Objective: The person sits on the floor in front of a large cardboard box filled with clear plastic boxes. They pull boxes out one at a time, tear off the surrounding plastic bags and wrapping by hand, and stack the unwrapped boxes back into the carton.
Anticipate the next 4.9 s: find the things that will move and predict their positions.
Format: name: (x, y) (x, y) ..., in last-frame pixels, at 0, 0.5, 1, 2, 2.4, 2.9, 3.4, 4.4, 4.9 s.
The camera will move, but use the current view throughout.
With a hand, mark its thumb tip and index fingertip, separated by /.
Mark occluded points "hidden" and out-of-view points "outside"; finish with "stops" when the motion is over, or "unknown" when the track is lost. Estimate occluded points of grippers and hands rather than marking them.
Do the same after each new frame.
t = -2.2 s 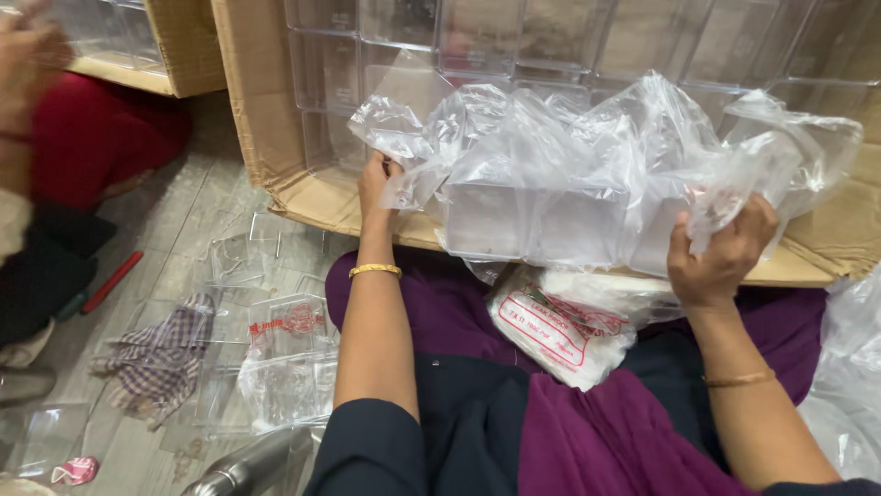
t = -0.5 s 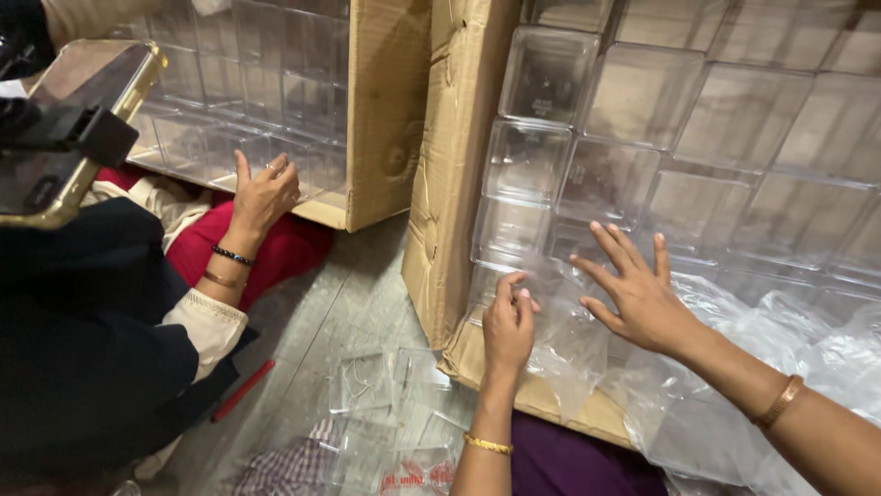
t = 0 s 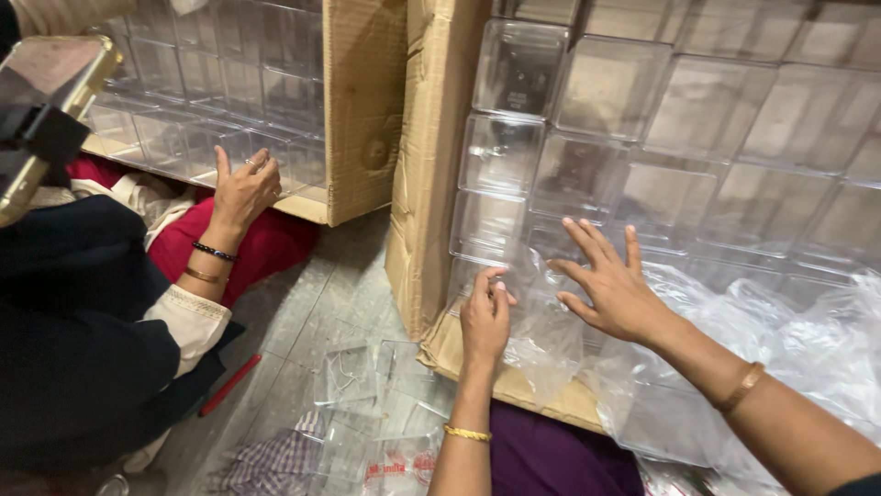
thin clear plastic bag: (545, 333) (523, 326) (535, 289) (651, 228) (689, 247) (857, 210) (829, 169) (794, 177) (846, 167)
clear square plastic box: hidden hidden hidden (779, 93) (779, 93) (779, 93) (779, 93) (875, 77) outside
left hand: (501, 285)/(502, 270) (486, 282)/(481, 265) (495, 265)/(506, 240) (681, 142)/(688, 133) (745, 184)/(703, 213) (795, 84)/(754, 93) (768, 60)/(760, 35) (703, 94)/(713, 74) (774, 84)/(806, 66)
right hand: (561, 297)/(554, 265) (546, 290)/(536, 262) (532, 249)/(527, 209) (714, 183)/(701, 174) (802, 174)/(790, 168) outside outside outside outside

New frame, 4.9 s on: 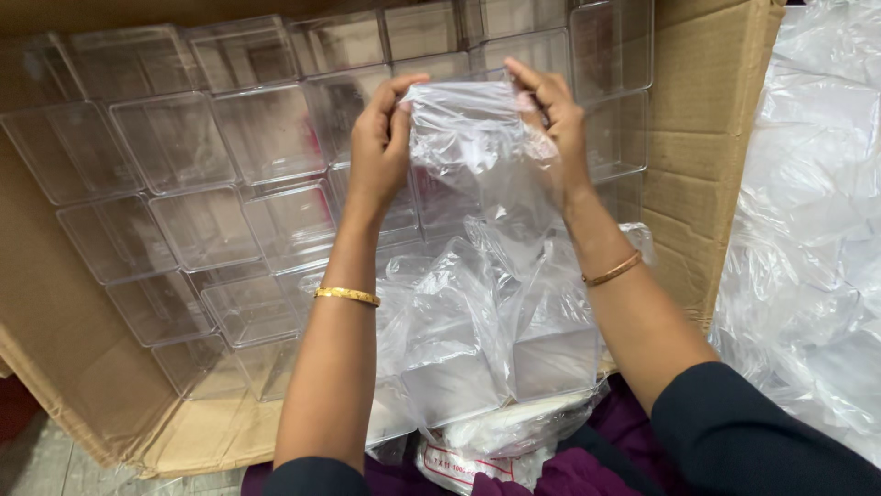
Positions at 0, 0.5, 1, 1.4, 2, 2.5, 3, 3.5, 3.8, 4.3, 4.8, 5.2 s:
thin clear plastic bag: (475, 149) (475, 180) (429, 252) (465, 372) (481, 354) (463, 388) (471, 406) (471, 434) (460, 447) (462, 420) (454, 432) (470, 450)
clear square plastic box: (461, 121) (460, 170) (429, 310) (482, 472) (486, 409) (466, 427) (476, 449) (480, 480) (462, 493) (464, 471) (458, 478) outside
bunch of bagged clear boxes: (482, 338) (482, 338) (482, 338) (482, 338) (482, 338) (482, 338) (462, 359) (445, 374) (445, 375) (476, 345) (466, 336) (501, 342)
left hand: (406, 105)/(421, 85) (402, 125)/(405, 124) (414, 97)/(438, 116) (410, 227)/(413, 216) (476, 264)/(473, 223) (473, 290)/(481, 257) (400, 296)/(423, 249) (435, 285)/(435, 272) (462, 286)/(463, 276) (419, 284)/(422, 239) (327, 259)/(328, 243) (332, 225)/(331, 210)
right hand: (514, 93)/(507, 62) (502, 122)/(494, 124) (478, 189)/(433, 245) (492, 373)/(481, 370) (506, 290)/(518, 202) (485, 298)/(477, 266) (488, 315)/(481, 297) (463, 318)/(456, 273) (459, 316)/(446, 267) (492, 299)/(486, 288) (480, 308)/(474, 296) (539, 321)/(537, 304)

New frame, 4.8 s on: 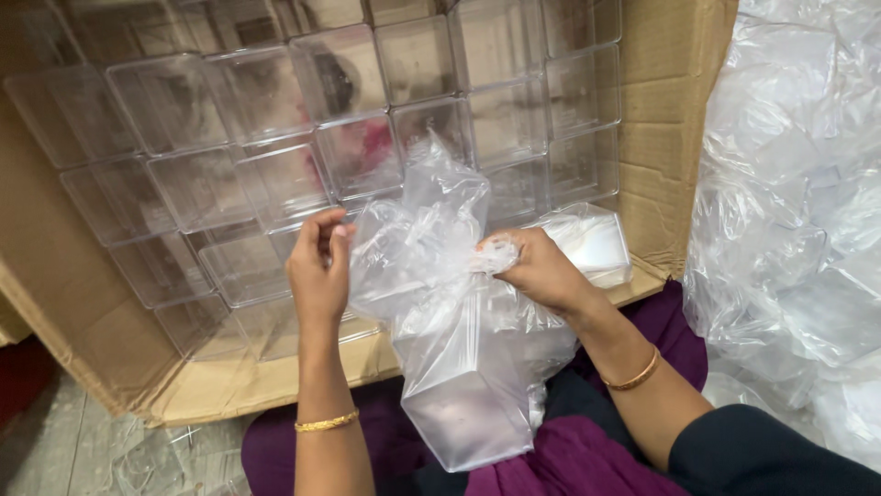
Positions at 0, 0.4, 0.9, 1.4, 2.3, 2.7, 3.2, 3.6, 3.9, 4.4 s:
thin clear plastic bag: (460, 379) (475, 384) (509, 382) (513, 391) hidden hidden hidden hidden hidden hidden
clear square plastic box: (465, 411) (470, 415) (498, 419) (501, 428) hidden hidden hidden hidden hidden hidden
bunch of bagged clear boxes: (468, 282) (505, 271) (575, 271) (621, 283) outside (858, 164) (861, 179) outside stops
left hand: (338, 228)/(339, 215) (341, 199)/(339, 186) (449, 227)/(441, 199) (474, 244)/(473, 210) (543, 208)/(553, 171) (637, 270)/(673, 216) (619, 262)/(659, 216) (685, 274)/(717, 221) (696, 288)/(746, 237) (683, 261)/(738, 215)
right hand: (479, 269)/(474, 259) (532, 270)/(530, 256) (583, 286)/(581, 268) (583, 284)/(578, 267) outside outside (853, 151)/outside (787, 279)/outside (731, 299)/(839, 286) (724, 272)/(828, 269)

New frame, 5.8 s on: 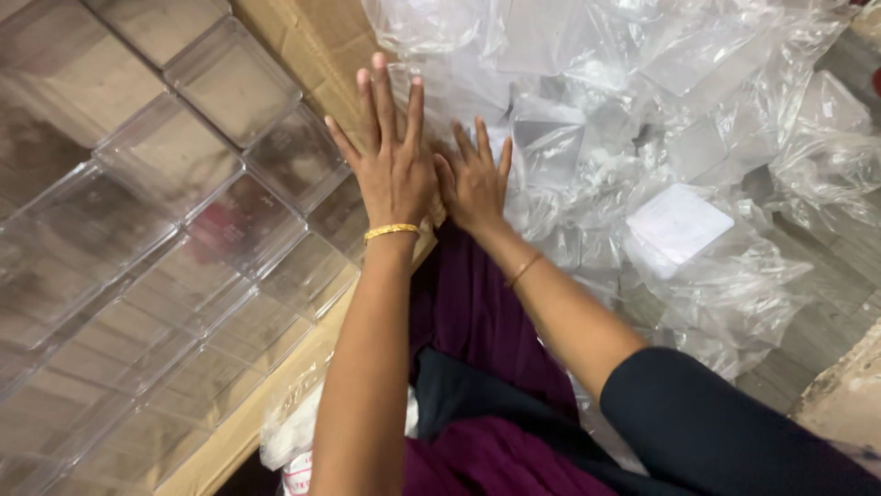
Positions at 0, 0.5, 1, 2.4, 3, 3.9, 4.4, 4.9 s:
left hand: (412, 135)/(415, 79) (412, 149)/(400, 97) (418, 170)/(348, 112) (253, 306)/(198, 268) (253, 306)/(199, 269) (253, 307)/(197, 270) (255, 305)/(201, 268) (260, 304)/(208, 267)
right hand: (438, 161)/(438, 142) (457, 151)/(451, 115) (403, 111)/(414, 63) (362, 231)/(352, 207) (364, 227)/(353, 206) (368, 223)/(352, 208) (371, 219)/(355, 207) (376, 217)/(361, 205)

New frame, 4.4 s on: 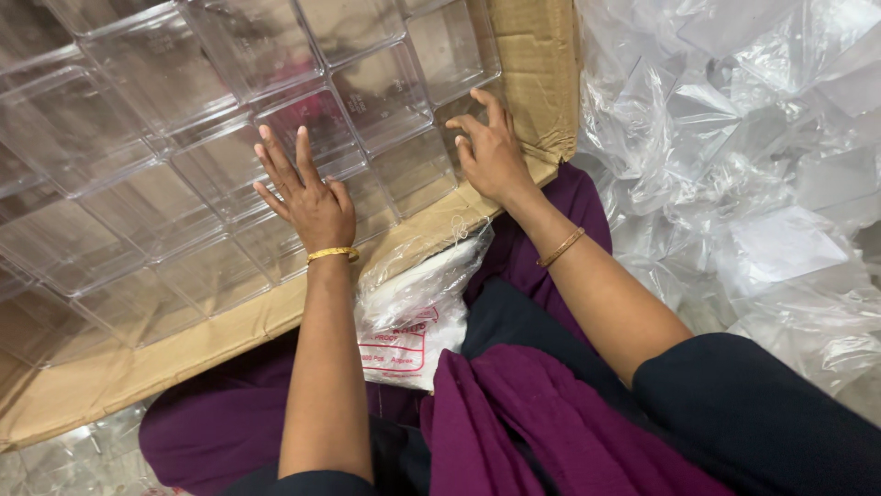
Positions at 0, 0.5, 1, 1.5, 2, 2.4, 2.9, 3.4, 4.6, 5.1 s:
left hand: (329, 184)/(299, 128) (335, 184)/(306, 129) (334, 185)/(307, 130) (333, 186)/(306, 131) (333, 184)/(308, 130) (336, 184)/(309, 130) (337, 183)/(310, 129) (336, 186)/(307, 133) (328, 187)/(287, 138) (309, 184)/(248, 153)
right hand: (462, 142)/(451, 124) (466, 141)/(456, 125) (465, 141)/(456, 127) (462, 140)/(455, 127) (463, 140)/(457, 127) (462, 141)/(457, 126) (462, 140)/(458, 126) (459, 143)/(456, 129) (477, 126)/(498, 82) (463, 124)/(506, 72)

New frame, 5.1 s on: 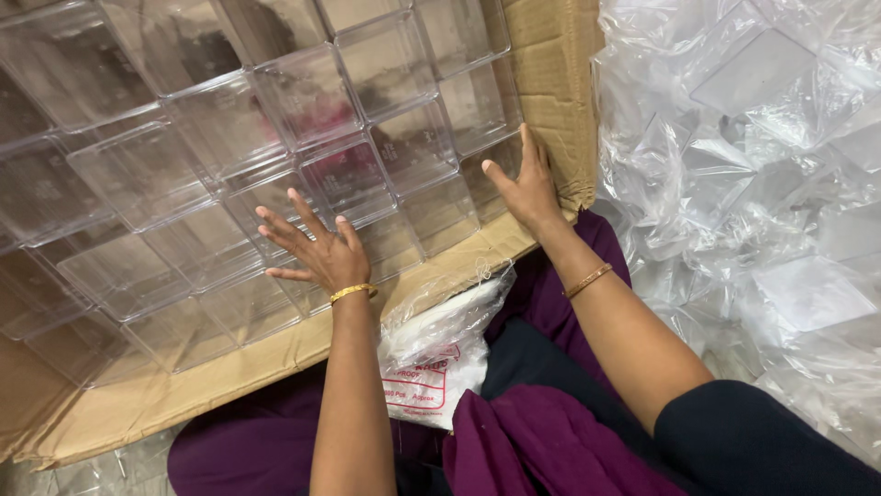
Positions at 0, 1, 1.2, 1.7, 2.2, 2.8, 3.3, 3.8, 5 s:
row of clear plastic boxes: hidden hidden hidden hidden hidden hidden hidden outside (283, 16)
left hand: (340, 219)/(288, 191) (382, 234)/(304, 196) (382, 232)/(307, 194) (349, 229)/(304, 201) (297, 171)/(260, 146) (257, 72)/(184, 66) (298, 34)/outside (320, 14)/outside (167, 33)/outside
right hand: (485, 168)/(526, 122) (472, 179)/(525, 115) (472, 178)/(525, 113) (488, 174)/(498, 129) (478, 83)/(515, 11) outside outside outside outside

